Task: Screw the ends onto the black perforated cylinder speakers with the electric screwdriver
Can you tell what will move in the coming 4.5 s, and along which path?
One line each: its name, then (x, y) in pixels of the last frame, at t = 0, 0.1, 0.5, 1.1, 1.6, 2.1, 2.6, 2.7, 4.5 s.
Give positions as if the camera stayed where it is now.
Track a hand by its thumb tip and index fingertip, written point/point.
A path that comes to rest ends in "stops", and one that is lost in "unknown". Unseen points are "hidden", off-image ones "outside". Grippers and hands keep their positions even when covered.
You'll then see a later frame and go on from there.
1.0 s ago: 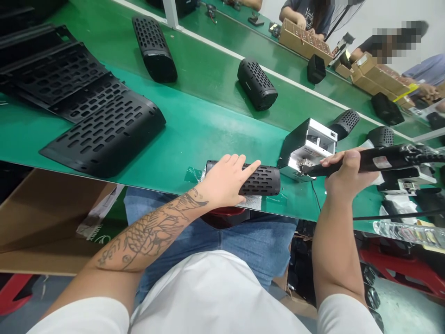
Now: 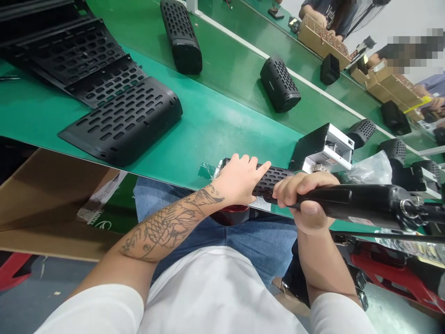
black electric screwdriver: (341, 200) (339, 200) (335, 200) (386, 178) (338, 211) (291, 196) (285, 201) (334, 211) (396, 223)
black perforated cylinder speaker: (257, 180) (257, 180) (255, 180) (258, 179) (258, 181) (258, 180) (252, 180) (254, 185) (342, 121)
left hand: (254, 195)/(265, 164) (255, 195)/(266, 164) (253, 194)/(265, 163) (250, 192)/(261, 165) (234, 199)/(239, 159) (238, 201)/(243, 163) (236, 201)/(239, 153) (231, 204)/(236, 161) unknown
right hand: (300, 208)/(299, 200) (297, 208)/(297, 200) (296, 209)/(293, 197) (377, 163)/(372, 172) (300, 224)/(290, 200) (240, 211)/(248, 197) (236, 217)/(244, 202) (291, 243)/(282, 207) (388, 218)/(379, 209)

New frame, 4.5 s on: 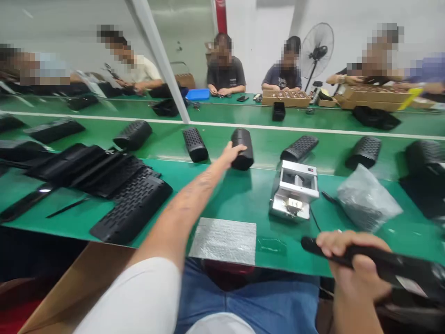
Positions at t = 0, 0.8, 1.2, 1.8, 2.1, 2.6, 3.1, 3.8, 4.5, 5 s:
black electric screwdriver: (375, 264) (323, 201) (273, 287) (255, 257) (255, 257) (325, 205) (268, 274) (213, 259) (305, 213) (324, 223)
black perforated cylinder speaker: hidden (219, 235) (221, 234) (222, 235) (222, 236) (226, 234) (228, 235) (228, 236) (228, 235) (224, 236)
right hand: (359, 258)/(353, 245) (302, 189)/(316, 196) (259, 292)/(264, 268) (231, 260)/(245, 257) (232, 260)/(244, 257) (306, 191)/(317, 197) (259, 271)/(270, 253) (187, 266)/(209, 259) (286, 199)/(296, 206) (303, 205)/(310, 211)

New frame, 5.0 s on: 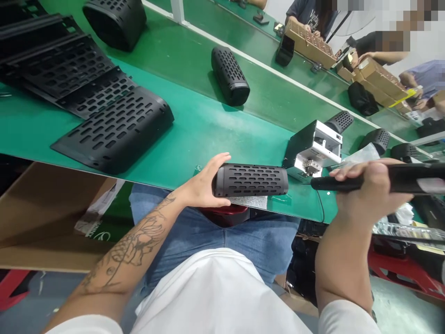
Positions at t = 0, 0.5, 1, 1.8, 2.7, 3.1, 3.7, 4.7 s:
black electric screwdriver: (382, 178) (369, 168) (307, 220) (267, 196) (360, 165) (364, 166) (372, 202) (354, 198)
left hand: (228, 199)/(231, 155) (229, 198)/(230, 161) (232, 199)/(232, 163) (236, 200)/(235, 163) (249, 221)/(274, 218) (258, 196)/(269, 167) stops
right hand: (362, 162)/(365, 168) (357, 150)/(357, 163) (276, 231)/(276, 209) (218, 208)/(239, 199) (347, 149)/(348, 158) (356, 147)/(357, 157) (341, 197)/(337, 195) (311, 201)/(318, 199)

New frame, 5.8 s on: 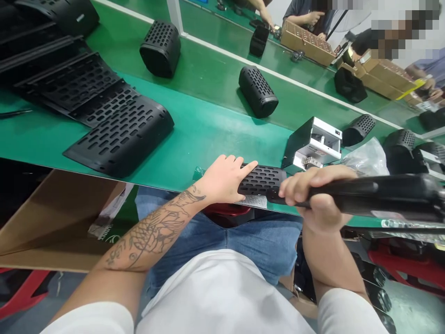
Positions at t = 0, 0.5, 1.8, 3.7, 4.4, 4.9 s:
black electric screwdriver: (355, 195) (311, 188) (377, 166) hidden hidden (419, 214)
black perforated cylinder speaker: (252, 182) (248, 182) (252, 179) (261, 146) (336, 99) (327, 111)
black perforated cylinder speaker: (258, 91) (258, 91) (258, 91) (258, 91) (258, 91) (309, 96)
left hand: (244, 195)/(254, 164) (246, 196)/(257, 166) (229, 193)/(234, 157) (236, 159)/(229, 137) (316, 118)/(305, 101) (293, 104)/(274, 82)
right hand: (322, 200)/(317, 191) (264, 192)/(275, 191) (357, 149)/(358, 160) unknown

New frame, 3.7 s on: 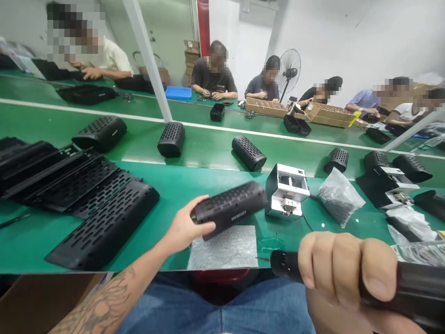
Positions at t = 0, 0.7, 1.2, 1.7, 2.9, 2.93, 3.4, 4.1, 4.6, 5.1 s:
black electric screwdriver: hidden hidden (382, 245) (325, 196) hidden hidden hidden (308, 294) (293, 251) (290, 257)
black perforated cylinder speaker: (229, 209) (296, 145) (289, 158) stops
black perforated cylinder speaker: (249, 153) (249, 153) (253, 153) (233, 162) (228, 239) (228, 239) (228, 239) (232, 240) stops
left hand: (217, 218)/(211, 195) (287, 158)/(274, 146) (264, 151)/(245, 139) (232, 173)/(234, 140) (258, 275)/(262, 282) (258, 277)/(262, 285) (248, 288)/(251, 297) (229, 256)/(241, 225) stops

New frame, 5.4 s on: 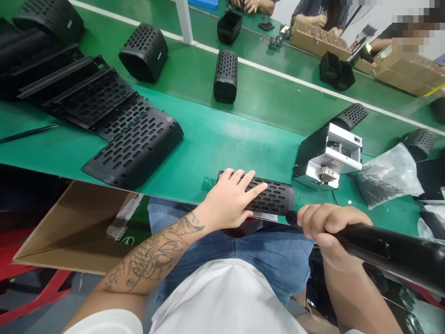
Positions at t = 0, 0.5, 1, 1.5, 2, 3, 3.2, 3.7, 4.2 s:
black electric screwdriver: (365, 243) (400, 172) (397, 250) (333, 213) (325, 223) (406, 216) (354, 261) (286, 218) (282, 211)
left hand: (249, 209)/(263, 185) (249, 201)/(260, 181) (234, 205)/(230, 166) (237, 208)/(234, 169) (238, 210)/(233, 170) (240, 211)/(238, 174) (242, 211)/(240, 175) (247, 214)/(244, 175) (244, 210)/(240, 175)
right hand: (313, 239)/(328, 238) (380, 154)/(379, 162) (409, 282)/(359, 230) (286, 224)/(293, 211) (270, 232)/(281, 219) (418, 213)/(393, 198) (332, 290)/(315, 239) (230, 230)/(257, 214) (228, 241)/(248, 215)

